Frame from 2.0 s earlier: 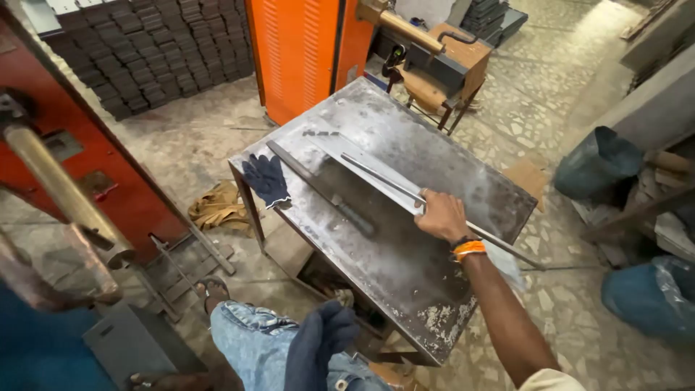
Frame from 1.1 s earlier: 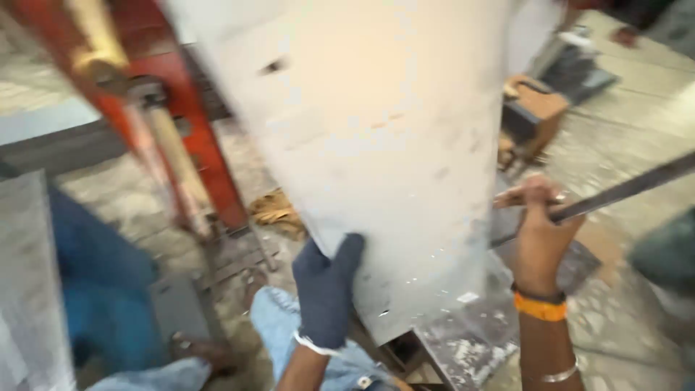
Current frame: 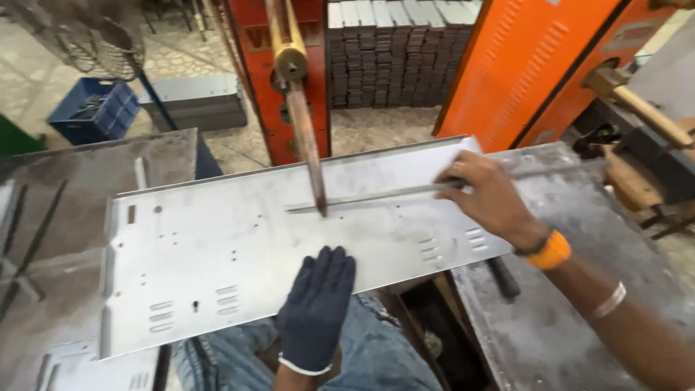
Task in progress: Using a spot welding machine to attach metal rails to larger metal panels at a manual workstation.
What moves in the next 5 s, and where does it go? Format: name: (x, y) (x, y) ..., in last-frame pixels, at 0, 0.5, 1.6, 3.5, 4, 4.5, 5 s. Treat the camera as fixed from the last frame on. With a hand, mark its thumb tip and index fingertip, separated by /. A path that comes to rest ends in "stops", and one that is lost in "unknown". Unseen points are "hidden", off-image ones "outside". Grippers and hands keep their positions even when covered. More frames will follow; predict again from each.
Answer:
grey louvered metal panel: (295, 241) (298, 241) (312, 228) (304, 247) (305, 241) (301, 235) (302, 233)
long metal spacer bar: (445, 188) (331, 166) (350, 161) (306, 160) (298, 163) stops
thin metal rail: hidden hidden (140, 235) (255, 223) (300, 169) stops
left hand: (335, 283)/(346, 253) (336, 290)/(345, 260) (172, 269)/(170, 277) (109, 274)/(119, 264) (183, 210)/(160, 204) (159, 207)/(153, 209) (150, 206)/(153, 201)
right hand: (436, 197)/(441, 184) (336, 166)/(357, 163) (353, 162)/(371, 170) (323, 152)/(318, 150) (327, 163)/(324, 153) (329, 158)/(327, 155) (329, 156)/(331, 154)

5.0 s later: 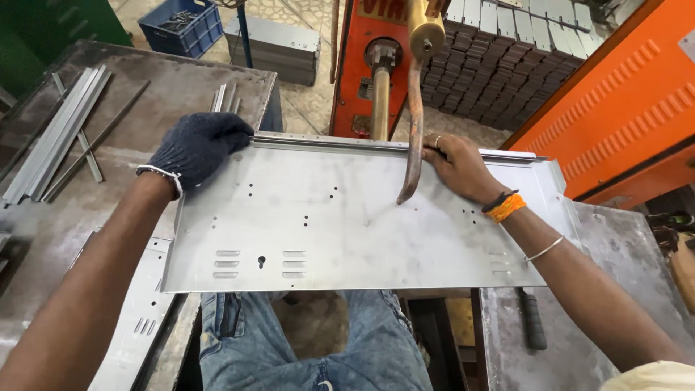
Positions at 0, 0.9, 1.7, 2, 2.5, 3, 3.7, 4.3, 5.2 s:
grey louvered metal panel: (369, 217) (369, 216) (367, 225) (366, 228) (371, 261) (384, 285) (442, 291) (456, 288) (509, 304)
long metal spacer bar: (391, 147) (388, 145) (393, 151) (391, 150) (397, 179) (407, 199) (463, 208) (476, 212) (520, 223)
thin metal rail: (391, 153) (387, 152) (391, 158) (390, 158) (395, 185) (405, 204) (461, 213) (474, 217) (518, 229)
left hand: (244, 139)/(247, 134) (247, 129)/(253, 121) (260, 140)/(260, 131) (245, 144)/(251, 134) (253, 173)/(255, 162) (246, 196)/(253, 180) (322, 191)/(323, 180) (334, 194)/(333, 187) (376, 167)/(384, 180)
right hand: (423, 153)/(424, 151) (425, 154)/(435, 161) (417, 155)/(422, 156) (441, 160)/(445, 153) (459, 188)/(469, 191) (464, 211)/(471, 208) (483, 218)/(493, 216) (484, 221)/(498, 225) (530, 235)/(548, 238)

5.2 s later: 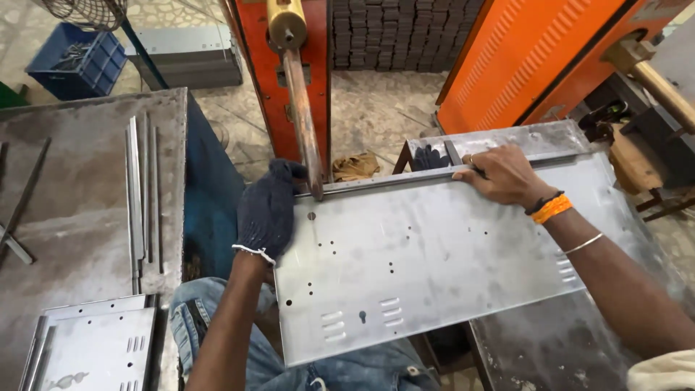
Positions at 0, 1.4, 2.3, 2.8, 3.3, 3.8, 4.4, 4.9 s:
grey louvered metal panel: (451, 250) (236, 288) (193, 307) (150, 320) (155, 333) (234, 387) outside outside
long metal spacer bar: (440, 172) (251, 192) (195, 212) (155, 219) (158, 238) (238, 317) (324, 289) (268, 276)
thin metal rail: (440, 178) (251, 198) (195, 219) (155, 225) (158, 244) (226, 330) (94, 388) outside
left hand: (280, 165)/(300, 174) (281, 197)/(268, 196) (257, 213)/(225, 218) (212, 219)/(184, 225) (216, 238)/(186, 246) (286, 319)/(251, 324) (212, 335)/(203, 335) outside
right hand: (458, 178)/(477, 175) (343, 187)/(351, 181) (353, 193)/(349, 178) (356, 189)/(339, 181) (359, 193)/(353, 178) (338, 295)/(332, 269) (392, 272)/(396, 257) (342, 279)/(347, 270)

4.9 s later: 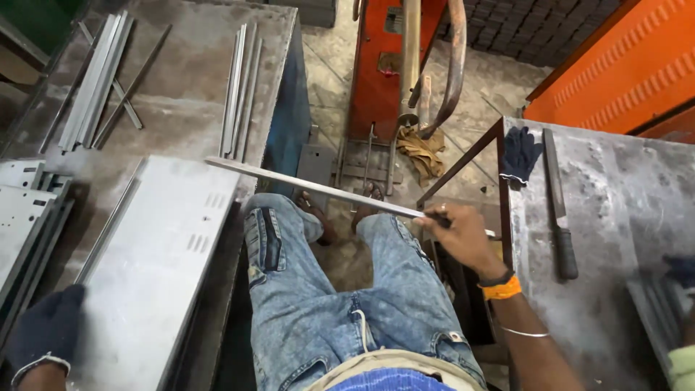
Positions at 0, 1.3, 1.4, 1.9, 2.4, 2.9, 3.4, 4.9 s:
long metal spacer bar: (347, 197) (586, 279) (625, 278) (657, 259) outside outside outside (476, 73)
grey louvered metal panel: hidden outside outside outside outside (682, 143) (588, 247) (415, 143)
left hand: (65, 290)/(51, 288) (454, 247)/(460, 253) (457, 249)/(462, 256) (465, 262)/(466, 265) (488, 259)/(488, 265) (603, 181)/(588, 183) (453, 265)/(474, 236) (300, 174)/(294, 169)
right hand: (419, 222)/(424, 217) (567, 269)/(577, 275) (603, 260)/(618, 265) (629, 247)/(658, 254) (687, 258)/outside outside outside (484, 79)/(489, 78)

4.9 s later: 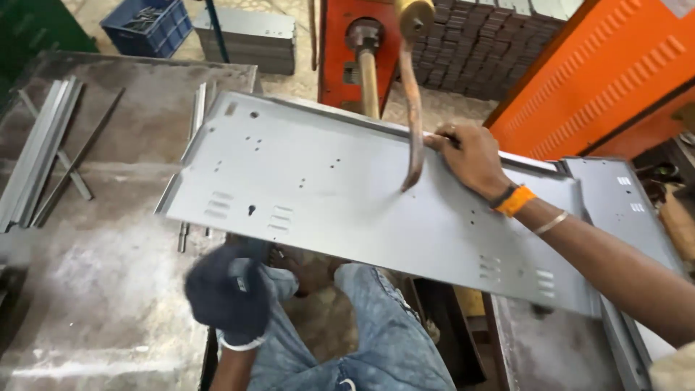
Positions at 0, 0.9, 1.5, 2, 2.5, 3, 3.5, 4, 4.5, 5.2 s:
long metal spacer bar: (421, 134) (415, 135) (390, 131) (377, 134) (387, 134) (385, 133) (382, 133) (385, 133) (384, 134) (407, 181)
grey louvered metal panel: (375, 201) (370, 198) (365, 210) (359, 215) (372, 212) (372, 208) (374, 210) (373, 207) (368, 209) (393, 265)
thin metal rail: hidden (198, 249) (259, 220) (325, 187) (387, 142) (385, 141) (382, 142) (385, 142) (383, 140) (405, 187)
left hand: (258, 254)/(251, 249) (200, 247)/(185, 244) unknown
right hand: (429, 139)/(434, 137) (422, 135)/(429, 135) (413, 133)/(415, 127) (405, 131)/(401, 126) (413, 141)/(410, 132) (417, 138)/(409, 129) (413, 137)/(414, 135) (417, 138)/(415, 136) (415, 135)/(420, 136) (437, 184)/(450, 183)

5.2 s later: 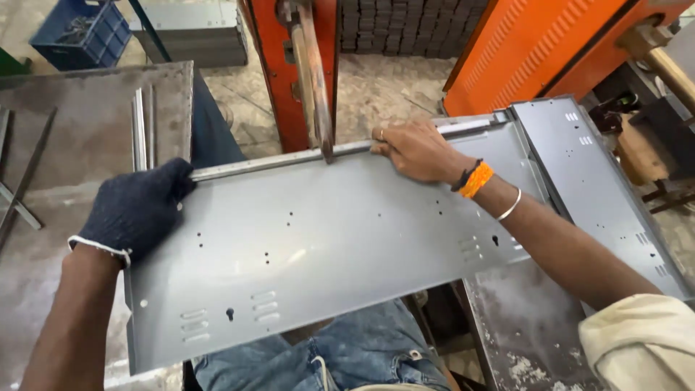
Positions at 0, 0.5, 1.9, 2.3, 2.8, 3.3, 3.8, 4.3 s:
long metal spacer bar: (342, 149) (363, 144) (450, 147) (448, 143) (342, 149) (278, 156) (268, 163) (257, 159)
grey louvered metal panel: (342, 234) (363, 228) (463, 228) (462, 220) (338, 239) (269, 253) (260, 258) (248, 255)
thin metal rail: (342, 155) (363, 150) (450, 152) (448, 149) (341, 154) (277, 163) (268, 169) (257, 166)
left hand: (181, 197)/(185, 178) (203, 186)/(210, 167) (300, 139)/(309, 138) (292, 137)/(307, 144) (177, 167)/(167, 182) (248, 169)/(234, 151) (307, 167)/(292, 165) (301, 162)/(281, 163)
right hand: (373, 147)/(386, 144) (373, 155)/(389, 147) (461, 150)/(478, 148) (459, 153)/(471, 148) (385, 153)/(396, 143) (369, 153)/(380, 150) (355, 156)/(368, 155) (345, 155)/(357, 151)

